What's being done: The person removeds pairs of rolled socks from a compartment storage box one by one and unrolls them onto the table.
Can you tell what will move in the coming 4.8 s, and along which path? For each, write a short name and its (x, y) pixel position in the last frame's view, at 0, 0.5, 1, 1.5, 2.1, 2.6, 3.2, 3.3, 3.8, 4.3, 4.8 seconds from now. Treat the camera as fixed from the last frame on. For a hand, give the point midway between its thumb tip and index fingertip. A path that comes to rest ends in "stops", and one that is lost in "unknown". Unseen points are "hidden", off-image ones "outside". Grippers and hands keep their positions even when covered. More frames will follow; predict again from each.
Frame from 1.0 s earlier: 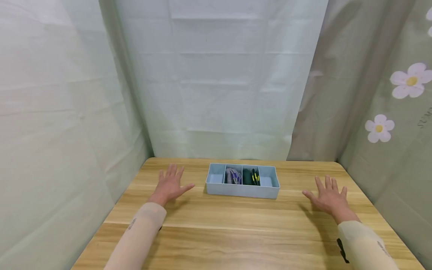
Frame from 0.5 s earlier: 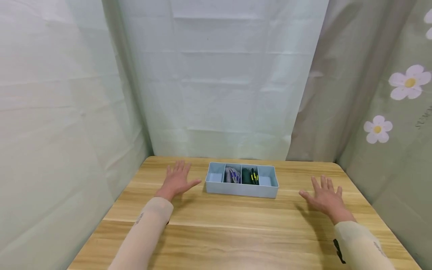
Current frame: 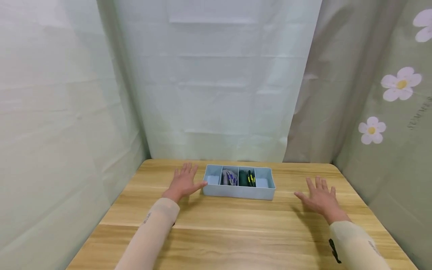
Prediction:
right hand: (296, 186) (289, 180) (279, 174) (270, 170) (258, 167) (254, 167) (246, 172) (246, 172) (242, 174) (239, 174) (238, 174)

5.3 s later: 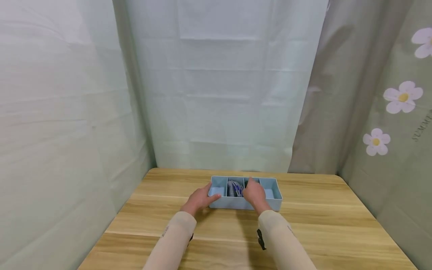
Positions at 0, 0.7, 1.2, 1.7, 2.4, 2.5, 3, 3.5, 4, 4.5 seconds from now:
dark green pair of socks: (247, 184) (248, 186) (248, 188) (249, 189) (250, 187) (250, 187) (250, 187) (251, 185) (254, 180) (254, 178)
left hand: (208, 189) (208, 189) (208, 189) (209, 189) (209, 189) (209, 189) (209, 189) (209, 189) (210, 184) (224, 177)
right hand: (242, 184) (247, 182) (247, 183) (244, 188) (244, 192) (244, 192) (246, 192) (247, 181) (250, 174) (252, 172)

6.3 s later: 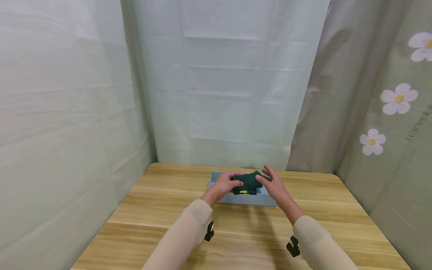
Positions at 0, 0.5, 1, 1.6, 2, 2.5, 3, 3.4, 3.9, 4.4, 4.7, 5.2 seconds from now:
dark green pair of socks: (248, 183) (251, 199) (255, 210) (257, 232) (257, 247) (257, 249) (254, 248) (254, 247) stops
left hand: (237, 180) (242, 194) (245, 205) (244, 226) (245, 241) (244, 242) (239, 235) (236, 235) (237, 237) (240, 245) (240, 247) (239, 249)
right hand: (253, 171) (247, 191) (249, 204) (252, 222) (254, 237) (252, 241) (249, 240) (248, 233) (248, 230) (249, 227) (250, 227) (248, 237)

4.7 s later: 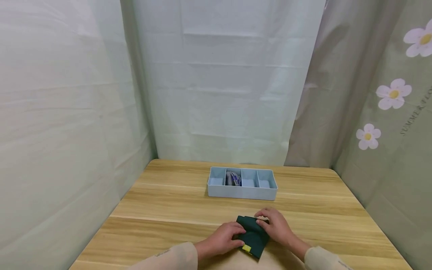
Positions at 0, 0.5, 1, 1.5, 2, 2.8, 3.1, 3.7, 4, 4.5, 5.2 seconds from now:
right hand: (248, 221) (246, 230) (247, 222) (247, 218) (248, 213) (245, 218) (247, 214) (248, 209) (252, 209) (250, 216) (253, 207)

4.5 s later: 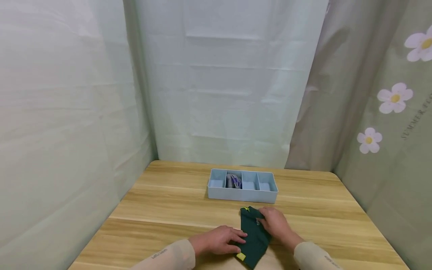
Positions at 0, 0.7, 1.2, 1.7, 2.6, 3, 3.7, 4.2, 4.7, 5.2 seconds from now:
dark green pair of socks: (255, 236) (256, 234) (256, 233) (257, 232) (258, 233) (254, 233) (253, 228) (254, 227) (254, 230) (255, 233)
left hand: (236, 248) (236, 248) (236, 247) (236, 248) (244, 248) (231, 246) (222, 227) (228, 228) (228, 225) (227, 220)
right hand: (251, 218) (254, 209) (256, 206) (264, 208) (255, 216) (259, 218) (263, 220) (263, 226) (265, 233) (267, 236)

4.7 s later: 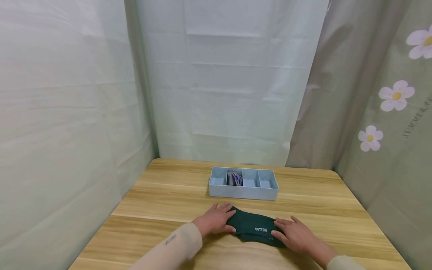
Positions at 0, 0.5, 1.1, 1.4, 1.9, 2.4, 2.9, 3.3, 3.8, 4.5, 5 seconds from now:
dark green pair of socks: (254, 227) (255, 230) (255, 230) (256, 232) (257, 234) (254, 232) (255, 230) (256, 230) (259, 234) stops
left hand: (228, 222) (227, 217) (234, 224) (236, 224) (240, 222) (243, 229) (245, 228) (246, 228) (242, 223) (235, 219) (235, 224)
right hand: (266, 230) (267, 233) (264, 242) (264, 248) (259, 235) (249, 238) (247, 240) (248, 238) (261, 216) (267, 215) (265, 218)

